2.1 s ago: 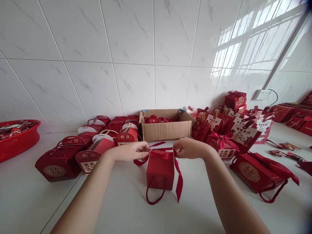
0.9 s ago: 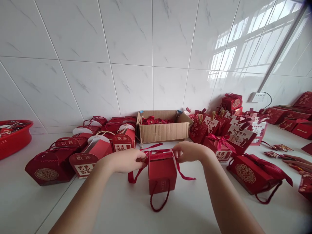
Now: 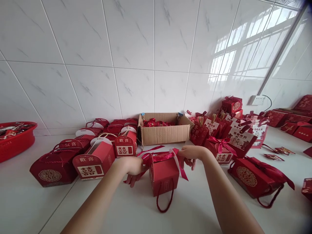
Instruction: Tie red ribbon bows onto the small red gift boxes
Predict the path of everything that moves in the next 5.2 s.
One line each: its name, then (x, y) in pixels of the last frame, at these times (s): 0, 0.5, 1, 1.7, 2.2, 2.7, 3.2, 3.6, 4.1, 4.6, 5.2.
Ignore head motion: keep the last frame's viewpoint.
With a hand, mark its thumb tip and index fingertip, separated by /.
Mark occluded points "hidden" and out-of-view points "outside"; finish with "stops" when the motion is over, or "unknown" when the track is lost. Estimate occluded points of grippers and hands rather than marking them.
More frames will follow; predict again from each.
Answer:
small red gift box with cord handle: (164, 174) (164, 175) (164, 175) (164, 175) (164, 175) (164, 175) (164, 175) (166, 177) (166, 187) (169, 182) (169, 181)
red satin ribbon: (163, 157) (162, 156) (162, 155) (162, 156) (161, 157) (162, 157) (165, 156) (168, 157) (166, 160) (168, 160) (170, 159)
left hand: (150, 172)/(139, 181) (148, 141)/(151, 133) (140, 127)/(140, 130) (132, 124)/(129, 126) (128, 123)/(124, 127) (134, 126)/(134, 123) (148, 119)/(142, 108) (157, 126)/(155, 121) (152, 119)/(151, 119) stops
right hand: (174, 154)/(182, 167) (176, 145)/(169, 132) (180, 127)/(176, 128) (189, 121)/(185, 122) (189, 122)/(187, 123) (190, 121)/(189, 123) (193, 122)/(191, 124) (197, 122)/(196, 124) (198, 121)/(195, 122) (198, 118)/(197, 122) (196, 119)/(193, 122)

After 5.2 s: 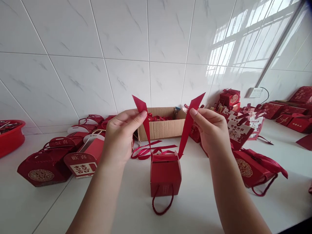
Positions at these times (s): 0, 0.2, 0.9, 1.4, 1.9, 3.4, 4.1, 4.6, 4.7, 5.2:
small red gift box with cord handle: (165, 175) (165, 175) (165, 175) (165, 175) (165, 175) (165, 175) (166, 179) (167, 182) (168, 183) (168, 185)
red satin ribbon: (165, 155) (165, 156) (165, 156) (167, 137) (168, 127) (167, 148) (164, 162) (165, 164) (166, 165) (167, 167)
left hand: (146, 114)/(143, 112) (146, 113)/(144, 111) (147, 113)/(147, 111) (165, 123)/(159, 116) (169, 129)/(162, 117) (137, 149)/(139, 148) (122, 177)/(115, 185) (120, 177)/(109, 188) (122, 178)/(107, 189) (120, 176)/(104, 185)
right hand: (192, 111)/(189, 115) (191, 112)/(188, 115) (192, 111)/(190, 114) (183, 117)/(178, 117) (173, 125)/(165, 129) (201, 144)/(194, 141) (208, 171)/(208, 173) (216, 174)/(214, 176) (217, 173)/(214, 176) (221, 171)/(219, 175)

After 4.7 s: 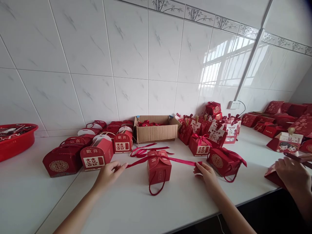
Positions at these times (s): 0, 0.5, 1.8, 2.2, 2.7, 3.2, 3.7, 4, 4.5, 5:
red satin ribbon: (158, 157) (159, 158) (162, 137) (166, 143) (165, 154) (165, 156) (162, 154) (161, 154) (156, 158) (156, 157)
left hand: (126, 165)/(114, 173) (124, 164)/(112, 171) (164, 115)/(162, 116) (162, 152)/(157, 143) (163, 161)/(161, 156) (161, 161)/(160, 156) (156, 158)/(150, 155) (159, 158)/(151, 154) (152, 155)/(145, 160) (151, 157)/(144, 160)
right hand: (195, 162)/(195, 167) (198, 160)/(198, 166) (165, 112)/(164, 116) (172, 110)/(173, 116) (187, 123)/(188, 127) (194, 138)/(196, 142) (197, 138)/(198, 141) (187, 142)/(188, 146) (166, 156)/(173, 161) (173, 158)/(175, 158)

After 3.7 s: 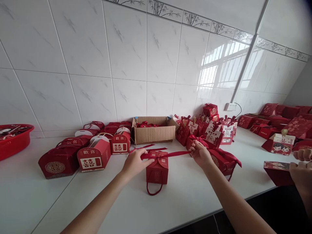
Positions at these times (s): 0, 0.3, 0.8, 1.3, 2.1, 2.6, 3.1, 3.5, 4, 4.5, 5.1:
small red gift box with cord handle: (157, 169) (156, 168) (153, 172) (153, 171) (152, 172) (152, 172) (152, 172) (152, 172) (153, 171) (153, 176) (152, 176)
red satin ribbon: (159, 155) (158, 155) (154, 159) (153, 159) (153, 144) (154, 139) (154, 159) (153, 160) (154, 159) (155, 160) (158, 157)
left hand: (154, 159)/(148, 157) (156, 160)/(148, 155) (150, 157)/(143, 161) (148, 158)/(141, 161) (149, 118)/(147, 117) (156, 116)/(153, 117) (139, 154)/(133, 156) (148, 156)/(142, 158) (151, 159)/(145, 161) (151, 162)/(147, 160) (155, 153)/(156, 151)
right hand: (194, 140)/(195, 142) (184, 143)/(185, 147) (164, 157)/(170, 162) (170, 159)/(172, 159) (164, 118)/(163, 118) (156, 115)/(156, 117) (179, 148)/(182, 152) (161, 161)/(165, 163) (159, 159)/(165, 163) (167, 158)/(168, 164) (162, 156)/(161, 156)

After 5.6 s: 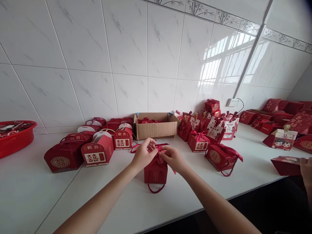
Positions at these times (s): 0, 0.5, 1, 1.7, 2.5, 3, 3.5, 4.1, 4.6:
red satin ribbon: (159, 151) (159, 151) (158, 153) (159, 155) (158, 158) (153, 155) (158, 150) (160, 153) (158, 153)
left hand: (156, 149)/(157, 145) (157, 151)/(156, 149) (159, 145)/(158, 147) (160, 146)/(159, 148) (150, 155)/(141, 160) (149, 151)/(144, 151) (166, 138)/(161, 135) (159, 154)/(158, 151) (158, 156)/(157, 155)
right hand: (159, 153)/(156, 153) (159, 151)/(158, 154) (159, 154)/(158, 153) (158, 152)/(157, 155) (159, 155)/(159, 160) (158, 155)/(157, 159) (156, 156)/(163, 163) (160, 153)/(162, 160) (160, 154)/(159, 152)

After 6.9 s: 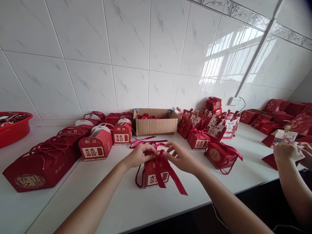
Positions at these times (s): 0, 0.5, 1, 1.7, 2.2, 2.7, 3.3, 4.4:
left hand: (157, 156)/(157, 156) (155, 155)/(158, 156) (156, 156)/(156, 155) (158, 159)/(157, 151) (158, 157)/(158, 152) (157, 154)/(155, 150) (153, 149)/(150, 154) (160, 155)/(156, 148)
right hand: (163, 154)/(163, 149) (163, 161)/(154, 162) (163, 162)/(153, 163) (162, 162)/(152, 163) (161, 163)/(152, 165) (161, 162)/(152, 163) (162, 161)/(152, 164) (164, 160)/(152, 165)

